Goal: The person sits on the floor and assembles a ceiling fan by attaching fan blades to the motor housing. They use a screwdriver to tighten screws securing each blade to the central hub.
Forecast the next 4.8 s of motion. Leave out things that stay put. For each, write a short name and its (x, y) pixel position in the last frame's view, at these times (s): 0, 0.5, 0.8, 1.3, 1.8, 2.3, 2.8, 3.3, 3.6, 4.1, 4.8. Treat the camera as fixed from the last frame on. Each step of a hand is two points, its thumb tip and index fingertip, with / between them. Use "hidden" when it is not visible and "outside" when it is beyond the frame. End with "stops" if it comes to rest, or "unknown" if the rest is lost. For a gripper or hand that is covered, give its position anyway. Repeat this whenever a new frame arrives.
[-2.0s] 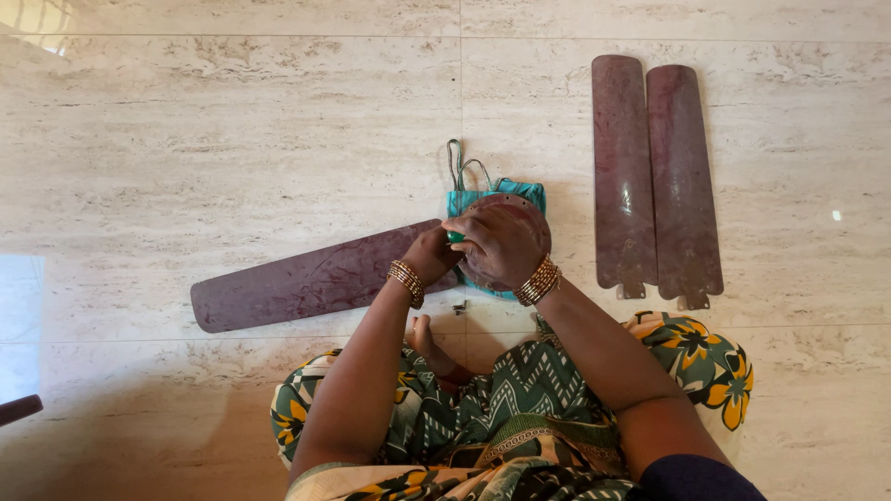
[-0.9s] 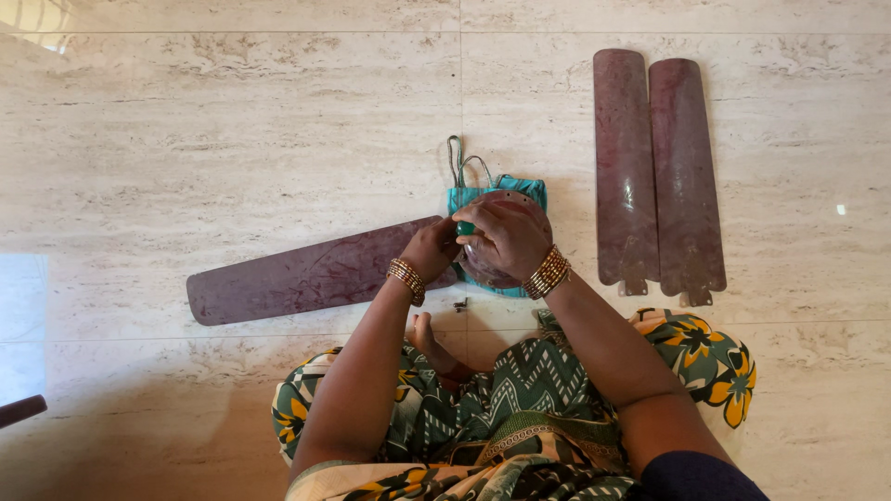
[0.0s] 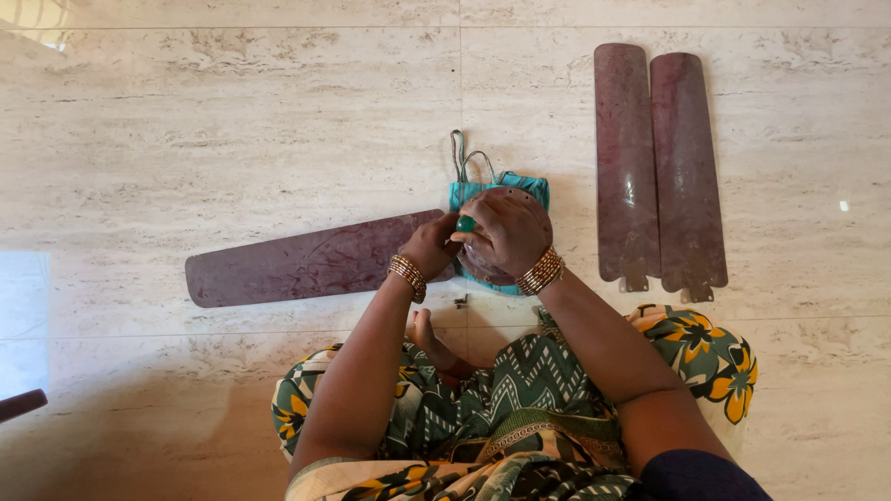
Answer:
green-handled screwdriver: (465, 224) (467, 233) (465, 239) (464, 244) (463, 232) (468, 226) (630, 219) (574, 305) (570, 303) (564, 300) (676, 247)
left hand: (462, 240)/(466, 218) (467, 248)/(462, 238) (468, 251)/(468, 229) (468, 251)/(470, 222) (463, 252)/(460, 233) (470, 244)/(465, 217) (449, 227)/(449, 208) (451, 278)/(446, 269) (457, 271)/(453, 257) (450, 279)/(442, 260) (447, 281)/(448, 275)
right hand: (451, 236)/(465, 211) (470, 242)/(454, 222) (473, 248)/(452, 228) (470, 254)/(452, 233) (452, 247)/(457, 219) (446, 236)/(460, 210) (655, 232)/(651, 208) (560, 305)/(565, 299) (507, 320)/(505, 310) (500, 307)/(494, 302) (656, 236)/(660, 232)

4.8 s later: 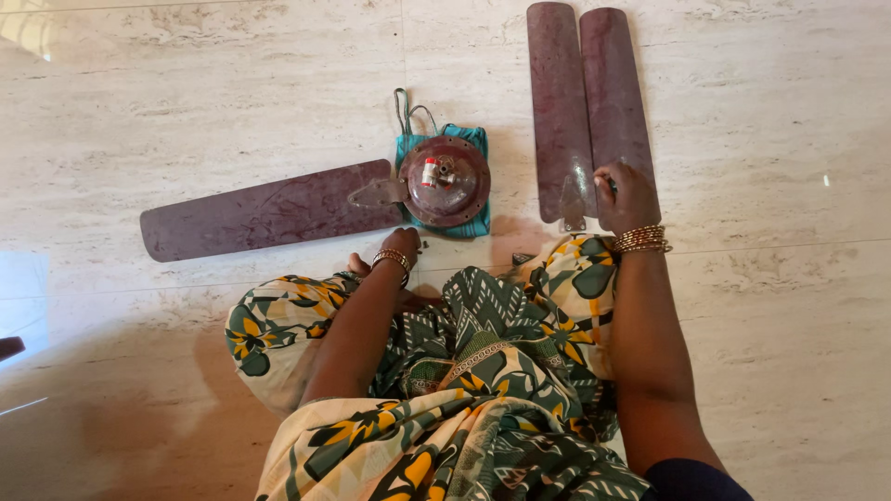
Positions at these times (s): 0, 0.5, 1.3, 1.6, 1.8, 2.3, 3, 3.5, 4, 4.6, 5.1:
green-handled screwdriver: (613, 186) (606, 169) (595, 169) (590, 173) (587, 173) (586, 176) hidden hidden hidden hidden hidden
maroon fan blade: (273, 213) (273, 213) (273, 213) (273, 213) (273, 213) (273, 213) (273, 213) (273, 213) (280, 226) (281, 235) (280, 239)
maroon fan blade: (615, 111) (615, 111) (615, 111) (615, 111) (615, 111) (615, 111) (615, 111) (615, 111) (638, 117) (641, 114) (646, 113)
round maroon fan motor housing: (444, 182) (444, 182) (444, 182) (444, 182) (444, 182) (444, 182) (444, 182) (444, 182) (467, 191) stops
left hand: (414, 248)/(415, 243) (422, 250)/(419, 240) (429, 250)/(426, 234) (427, 242)/(426, 231) (426, 238)/(420, 229) (410, 248)/(404, 247) (391, 251)/(378, 235) (420, 252)/(416, 232) (420, 212)/(417, 190) (427, 216)/(423, 174) (418, 216)/(417, 193)
right hand: (594, 178)/(598, 174) (592, 164)/(594, 160) (583, 165)/(584, 162) (579, 171)/(580, 166) (575, 174)/(577, 169) (574, 176)/(575, 172) (650, 194)/(663, 193) (629, 216)/(679, 199) (631, 208)/(681, 200) (631, 213)/(685, 192) (634, 212)/(688, 195)

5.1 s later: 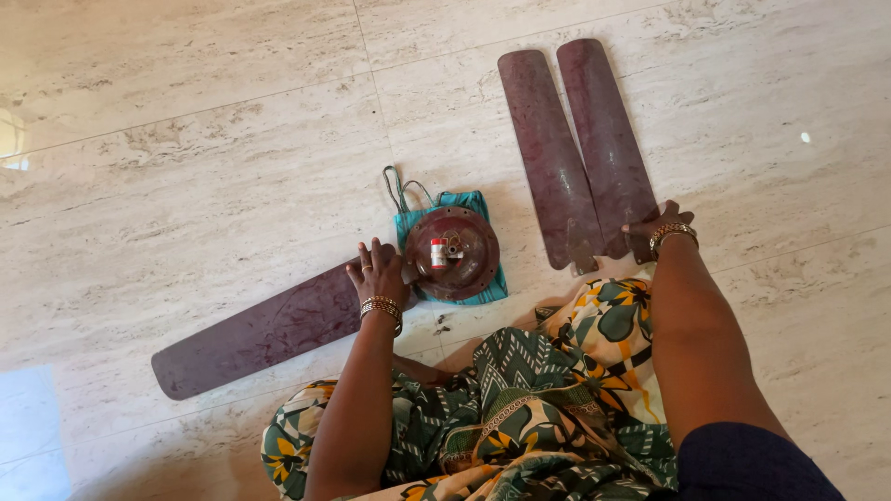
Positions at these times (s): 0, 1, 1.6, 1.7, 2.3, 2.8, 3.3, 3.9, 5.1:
green-handled screwdriver: hidden hidden (570, 250) (540, 251) hidden hidden (521, 220) (523, 224) (574, 232)
maroon fan blade: (273, 331) (281, 355) (286, 349) (288, 352) (283, 357) (284, 358) (283, 358) (280, 351) (278, 351)
maroon fan blade: (608, 143) (603, 141) (546, 106) (515, 111) (420, 114) (416, 114) (413, 112) (419, 107) (427, 119)
left hand: (405, 281)/(400, 258) (420, 284)/(401, 253) (423, 278)/(406, 248) (424, 277)/(407, 248) (429, 275)/(411, 247) (430, 275)/(411, 249) (430, 275)/(413, 249) (427, 273)/(421, 249) (423, 267)/(416, 249)
right hand: (620, 232)/(672, 204) (625, 249)/(647, 257) (554, 200)/(552, 205) (522, 202)/(522, 205) (474, 208)/(480, 209) (466, 205)/(473, 200) (455, 214)/(462, 202) (456, 210)/(466, 201) (503, 218)/(510, 214)

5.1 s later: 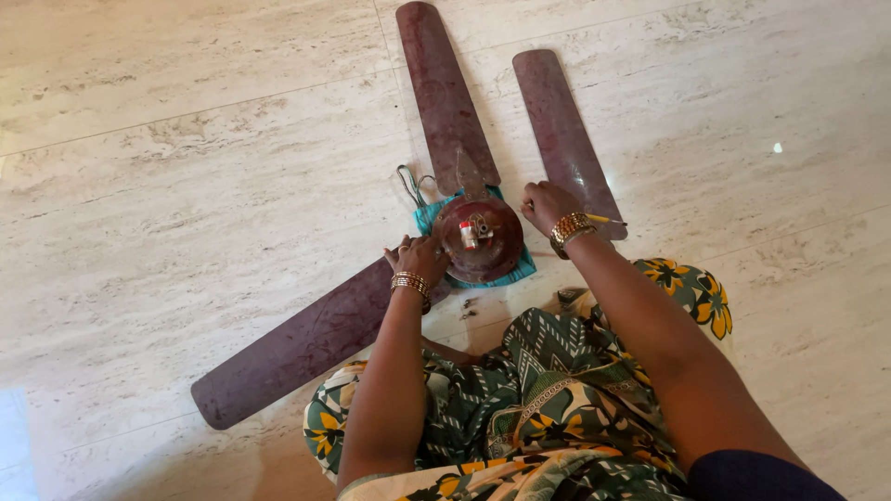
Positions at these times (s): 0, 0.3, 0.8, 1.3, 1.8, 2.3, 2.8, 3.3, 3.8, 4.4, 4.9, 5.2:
green-handled screwdriver: (593, 218) (606, 258) (588, 283) (534, 285) (530, 273) (605, 254) (547, 243) (552, 237) (519, 242) (490, 171) stops
left hand: (448, 257)/(439, 241) (434, 242)/(423, 221) (473, 283)/(471, 276) (576, 392)/(572, 379) (571, 385)/(560, 371) (469, 316)/(455, 294) (462, 298)/(455, 297) (468, 298)/(461, 301) (490, 248)/(490, 253) (457, 171)/(461, 175) (425, 171)/(432, 160) (433, 176)/(445, 166)
right hand: (524, 208)/(530, 204) (542, 280)/(540, 274) (531, 299)/(527, 289) (480, 303)/(472, 297) (481, 299)/(481, 298) (541, 255)/(541, 250) (491, 265)/(489, 259) (493, 256)/(491, 244) (500, 247)/(489, 231) (470, 171)/(467, 158) (481, 170)/(472, 165) (473, 173)/(470, 163)

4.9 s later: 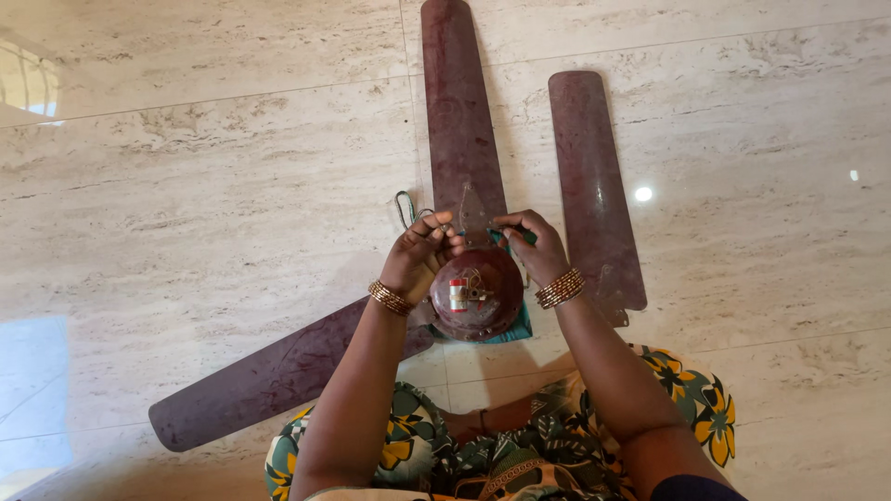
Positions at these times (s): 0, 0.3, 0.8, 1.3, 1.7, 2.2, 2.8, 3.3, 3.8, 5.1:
green-handled screwdriver: (525, 235) (519, 247) (512, 259) (507, 263) (523, 246) (506, 248) (501, 249) (501, 250) (513, 237) (523, 241)
maroon fan blade: (461, 114) (461, 114) (461, 114) (461, 114) (461, 114) (456, 118) (458, 122) (461, 123) (458, 123) (484, 126)
left hand: (436, 232)/(447, 218) (445, 241)/(461, 230) (466, 246)/(468, 238) (473, 253)/(475, 240) (458, 242)/(458, 231) (452, 252)/(456, 243) (450, 251)/(452, 242) (451, 252)/(454, 244) (450, 252)/(452, 244) (455, 260)/(457, 252)
right hand: (505, 232)/(497, 223) (493, 244)/(491, 233) (488, 252)/(483, 238) (485, 251)/(492, 235) (502, 228)/(501, 215) (492, 248)/(494, 237) (491, 248)/(486, 240) (490, 249)/(486, 243) (498, 233)/(504, 227) (508, 242)/(506, 238)

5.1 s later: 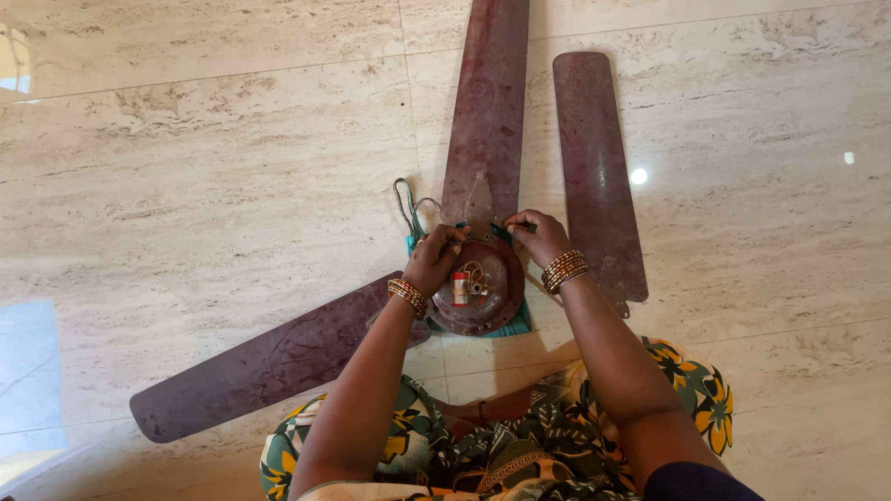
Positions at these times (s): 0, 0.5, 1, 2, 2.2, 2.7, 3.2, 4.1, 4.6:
green-handled screwdriver: (526, 228) (523, 228) (507, 237) (557, 262) (557, 259) (561, 266) (528, 227) (526, 226) (521, 229)
right hand: (511, 229)/(508, 225) (510, 228)/(510, 225) (493, 235)/(492, 228) (491, 243)/(495, 237) (491, 242)/(491, 235) (492, 238)/(491, 229) (509, 223)/(510, 218) stops

